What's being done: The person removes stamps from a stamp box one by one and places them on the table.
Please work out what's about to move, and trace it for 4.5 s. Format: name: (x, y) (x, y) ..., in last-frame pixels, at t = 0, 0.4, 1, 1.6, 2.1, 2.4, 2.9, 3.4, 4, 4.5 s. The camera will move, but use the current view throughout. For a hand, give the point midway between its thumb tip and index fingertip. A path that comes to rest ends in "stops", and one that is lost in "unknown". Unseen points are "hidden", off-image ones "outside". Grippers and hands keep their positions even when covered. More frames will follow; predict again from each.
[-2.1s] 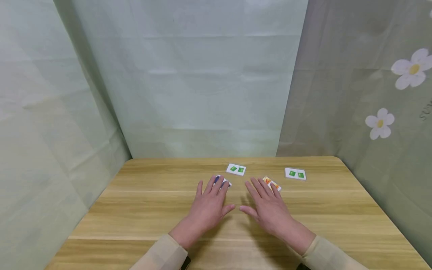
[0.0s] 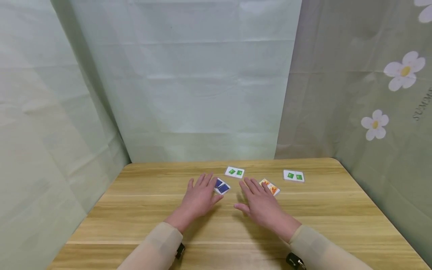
white stamp box base: (221, 186) (221, 186) (221, 186) (221, 186) (221, 187) (221, 188) (222, 191) (225, 193) (229, 198) (232, 202)
clear plastic box lid: (221, 185) (221, 185) (221, 185) (221, 185) (221, 186) (221, 187) (222, 190) (225, 193) (229, 197) (232, 201)
dark blue stamp: (224, 188) (224, 188) (224, 188) (224, 188) (224, 189) (224, 190) (226, 192) (228, 194) (233, 197) (237, 201)
dark blue stamp: (219, 183) (219, 183) (219, 183) (219, 183) (218, 184) (218, 185) (219, 189) (220, 191) (224, 196) (227, 201)
left hand: (212, 187) (210, 184) (209, 182) (210, 184) (210, 186) (209, 187) (210, 193) (211, 196) (215, 203) (219, 208)
right hand: (231, 193) (228, 193) (222, 196) (218, 200) (217, 201) (217, 202) (219, 202) (222, 203) (228, 206) (232, 210)

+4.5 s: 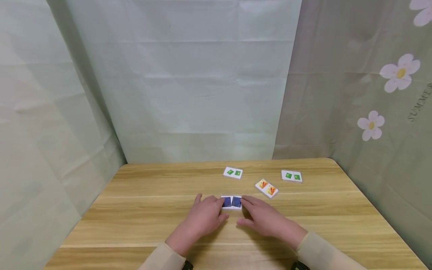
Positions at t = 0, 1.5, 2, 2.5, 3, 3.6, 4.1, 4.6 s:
white stamp box base: (232, 202) (235, 210) stops
clear plastic box lid: (232, 202) (235, 209) stops
dark blue stamp: (236, 202) (240, 209) stops
dark blue stamp: (227, 202) (229, 209) stops
left hand: (219, 209) (219, 218) (217, 213) (221, 209) (221, 210) (223, 213) stops

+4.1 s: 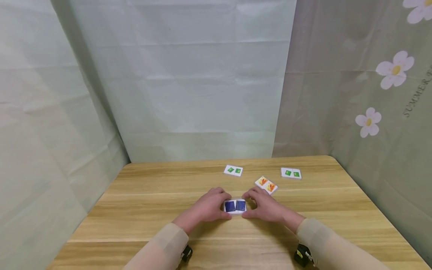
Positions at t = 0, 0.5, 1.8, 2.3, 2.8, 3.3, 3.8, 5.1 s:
clear plastic box lid: (235, 205) (235, 206) (234, 206) (232, 205) (226, 198) (219, 191) (216, 186) (211, 186)
left hand: (224, 210) (224, 210) (223, 210) (220, 206) (213, 200) (207, 193) (204, 187) (199, 187)

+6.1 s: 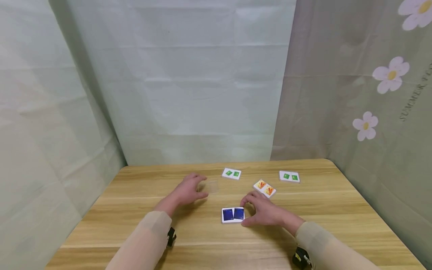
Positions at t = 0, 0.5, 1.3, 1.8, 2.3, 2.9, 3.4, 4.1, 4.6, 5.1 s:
box of orange stamps: (265, 188) (265, 188) (265, 188) (265, 188) (265, 188) (263, 187) (261, 183) (260, 179) stops
left hand: (200, 187) (212, 194) (220, 215) stops
right hand: (234, 217) (234, 217) (235, 217) (235, 217) (235, 215) (245, 203) (246, 197) (245, 192) (238, 201) (234, 210)

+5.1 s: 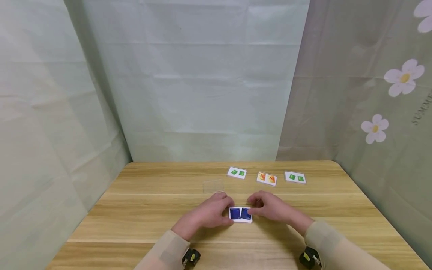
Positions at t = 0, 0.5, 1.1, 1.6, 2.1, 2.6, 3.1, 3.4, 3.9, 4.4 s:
dark blue stamp: (246, 214) (246, 214) (247, 212) (248, 210) (254, 204) (268, 198) (272, 195) stops
right hand: (240, 209) (240, 213) (241, 212) (243, 211) (249, 202) (263, 195) stops

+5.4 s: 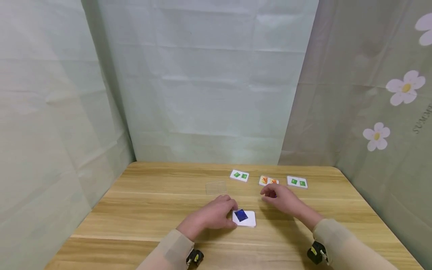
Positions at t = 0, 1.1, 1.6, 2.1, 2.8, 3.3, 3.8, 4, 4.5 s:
dark blue stamp: (242, 215) (242, 215) (242, 215) (241, 216) (241, 216) (242, 215) (244, 213) (245, 211) (253, 207)
right hand: (255, 198) (239, 209) (237, 211) (235, 214) (235, 214) (237, 214) (240, 211) (241, 209) (247, 203)

